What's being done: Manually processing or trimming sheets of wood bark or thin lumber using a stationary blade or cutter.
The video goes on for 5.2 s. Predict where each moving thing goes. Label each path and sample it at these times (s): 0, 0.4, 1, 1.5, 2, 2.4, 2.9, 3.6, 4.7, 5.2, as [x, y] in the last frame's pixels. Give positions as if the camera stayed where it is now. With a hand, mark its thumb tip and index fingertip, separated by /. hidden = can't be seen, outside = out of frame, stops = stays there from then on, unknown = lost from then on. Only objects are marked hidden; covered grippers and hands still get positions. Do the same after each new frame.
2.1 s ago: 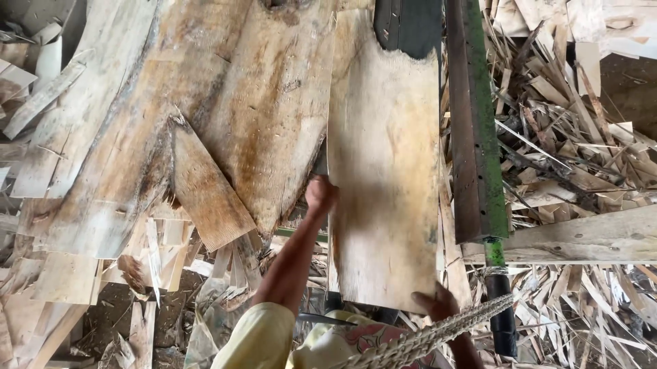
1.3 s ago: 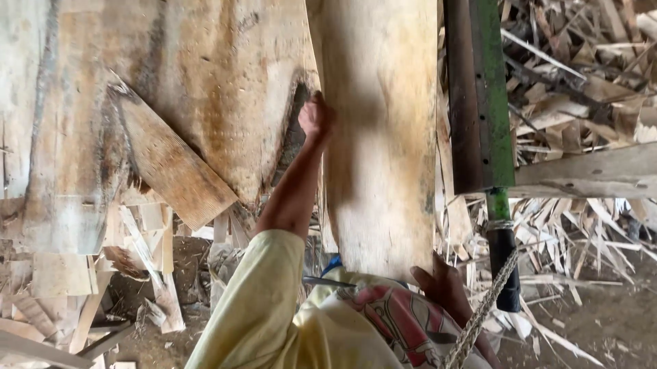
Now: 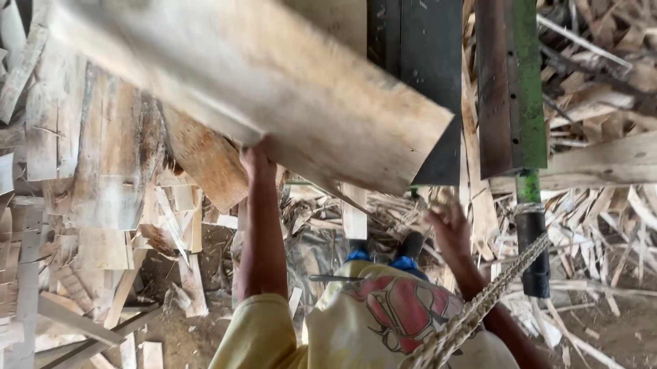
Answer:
wide pale veneer sheet: [272, 82] [301, 130] [293, 144] [67, 209] hidden hidden hidden hidden hidden hidden
small tapered brown veneer piece: [207, 159] [207, 159] [207, 159] [207, 159] [207, 159] [207, 159] [208, 189] [381, 277] [442, 177] [439, 141]
green cutter blade with black handle: [511, 92] [511, 92] [511, 92] [511, 92] [511, 92] [511, 92] [511, 92] [511, 92] [511, 92] [540, 105]
left hand: [264, 138]/[259, 131] [283, 167]/[279, 165] [288, 187]/[280, 178] [34, 279]/[10, 269] [147, 290]/[156, 279] [247, 280]/[256, 266] [258, 196]/[254, 191] [342, 248]/[346, 236] [361, 157]/[358, 160] [370, 116]/[372, 119]
right hand: [429, 210]/[444, 191] [431, 225]/[440, 209] unknown

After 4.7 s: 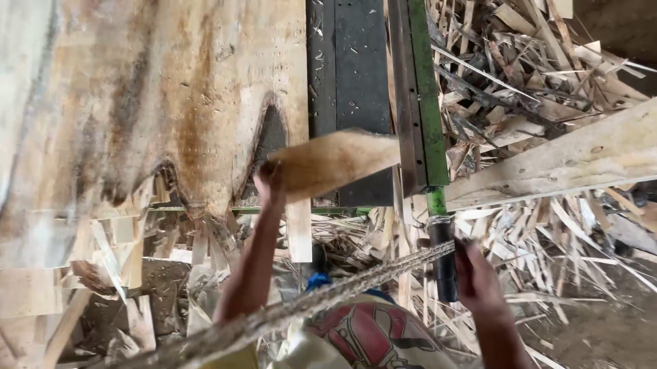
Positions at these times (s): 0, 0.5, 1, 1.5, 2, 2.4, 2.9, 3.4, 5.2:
small tapered brown veneer piece: [331, 162] [329, 134] [333, 126] [312, 127] [321, 114] [357, 124] [362, 116] [361, 109] hidden
braided rope: [308, 302] [308, 302] [405, 277] [365, 293] [332, 300] [323, 298] [304, 294] [340, 278] [304, 254]
left hand: [281, 161]/[279, 164] [287, 124]/[289, 126] [289, 120]/[294, 121] [292, 145]/[275, 127] [303, 146]/[304, 134] [334, 145]/[338, 145] [357, 146]/[343, 126] [359, 138]/[343, 116] [270, 232]/[263, 221]
right hand: [458, 243]/[428, 225] [423, 251]/[438, 228] [435, 248]/[440, 225] [415, 250]/[427, 235] [426, 256]/[439, 236] [428, 254]/[443, 230] [419, 249]/[433, 223] [408, 244]/[417, 229] unknown

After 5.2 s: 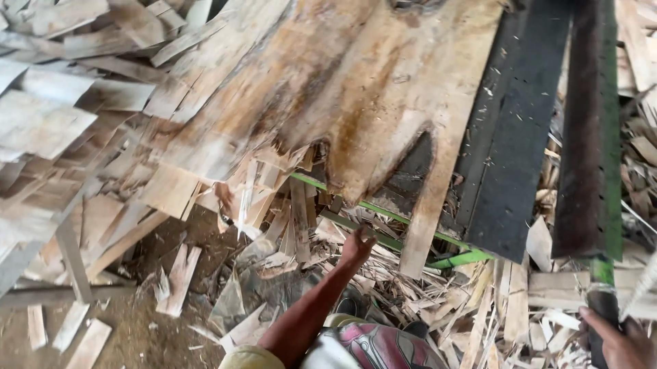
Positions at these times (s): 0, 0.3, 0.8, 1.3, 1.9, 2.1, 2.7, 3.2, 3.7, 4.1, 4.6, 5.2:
large forked veneer sheet with dark streaks: [328, 77] [328, 77] [328, 77] [338, 84] [337, 92] [355, 94] [357, 135] [404, 146] [430, 175] [424, 177] [426, 178] [422, 165]
green cutter blade with black handle: hidden [588, 155] [594, 159] [594, 159] [594, 159] [594, 159] [594, 159] [594, 159] [594, 159] [594, 159] [586, 178] [589, 171]
left hand: [379, 237]/[371, 226] [391, 257]/[386, 243] [400, 262]/[401, 256] [379, 231]/[378, 235] [330, 176]/[335, 181] [335, 173]/[342, 177] [359, 219]/[366, 226] [412, 263]/[413, 263] [450, 305]/[451, 303] [448, 319]/[452, 319] [456, 303]/[455, 303] [347, 233]/[328, 232]

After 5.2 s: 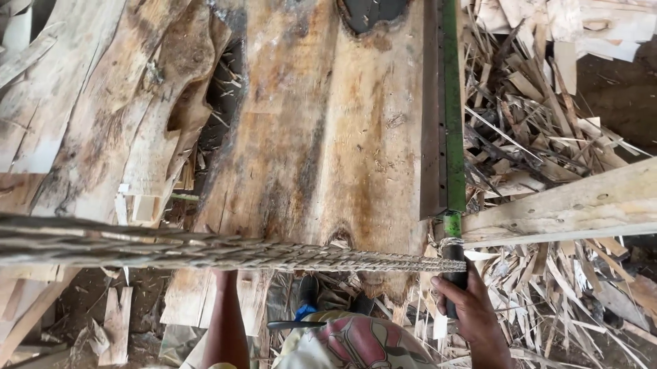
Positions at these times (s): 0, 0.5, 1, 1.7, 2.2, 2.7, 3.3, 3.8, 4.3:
large forked veneer sheet with dark streaks: [323, 138] [325, 143] [324, 127] [305, 122] [319, 119] [337, 133] [315, 146] [317, 140] [309, 141]
green cutter blade with black handle: [443, 113] [440, 118] [435, 114] [415, 107] [434, 117] [433, 139] [419, 119] [418, 116] [413, 117]
braided rope: [236, 254] [236, 254] [236, 254] [348, 274] [342, 264] [301, 280] [273, 308] [257, 301] [374, 304]
left hand: [249, 236]/[235, 239] [213, 207]/[199, 214] [229, 178]/[212, 170] [314, 251]/[310, 262] [291, 227]/[291, 229] [333, 232]/[324, 206] [335, 231]/[335, 209] [336, 227]/[337, 209] [337, 220]/[334, 206]
right hand: [435, 279]/[445, 260] [433, 285]/[443, 263] [432, 284]/[445, 254] [406, 285]/[429, 256] [403, 280]/[427, 252] [410, 285]/[426, 260] [419, 276]/[428, 261] [420, 277]/[431, 261] [433, 279]/[442, 260]

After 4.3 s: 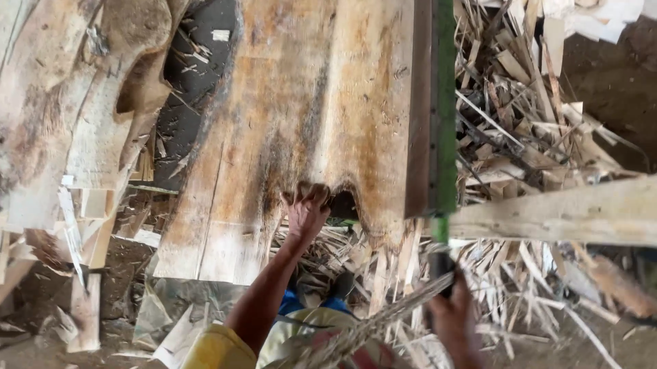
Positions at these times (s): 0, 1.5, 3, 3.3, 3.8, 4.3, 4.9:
large forked veneer sheet with dark streaks: [308, 118] [316, 103] [354, 127] [349, 135] [344, 137] [344, 134] [344, 130]
green cutter blade with black handle: [432, 113] [449, 119] [449, 119] [446, 113] [438, 113] [437, 135] [446, 117]
braided rope: [370, 326] [393, 301] stops
left hand: [328, 209]/[327, 194] [219, 185]/[180, 179] [277, 166]/[274, 160] [281, 165]/[278, 160] [276, 173]/[272, 171] [279, 158]/[273, 154] [282, 160]/[280, 158]
right hand: [424, 289]/[435, 269] [388, 244]/[385, 238] [444, 276]/[452, 268] [463, 261]/[449, 246] [413, 273]/[429, 252] [415, 274]/[429, 248] [417, 273]/[428, 258]

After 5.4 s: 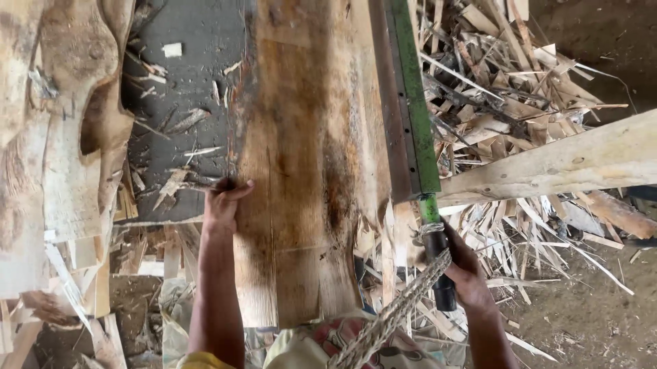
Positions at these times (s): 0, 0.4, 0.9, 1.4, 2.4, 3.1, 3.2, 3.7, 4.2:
large forked veneer sheet with dark streaks: [306, 149] [314, 138] [322, 123] [323, 115] [320, 118] [316, 114] [311, 109] [318, 112] [328, 113]
green cutter blade with black handle: [406, 103] [407, 98] [407, 98] [394, 91] [393, 114] [378, 89] [373, 90] [381, 91] [388, 100]
braided rope: [392, 313] [392, 313] [392, 313] [392, 313] [380, 323] [406, 308] [378, 292] [287, 327] [294, 304]
left hand: [248, 184]/[235, 195] [257, 179]/[246, 185] [277, 167]/[272, 168] [283, 167]/[282, 167] [279, 154]/[279, 154] stops
right hand: [437, 256]/[434, 220] [440, 221]/[450, 202] [430, 205]/[426, 206] [455, 248]/[428, 234] [414, 268]/[425, 240] [419, 266]/[430, 244] [407, 276]/[418, 255] [412, 271]/[424, 242] [388, 259]/[400, 244]

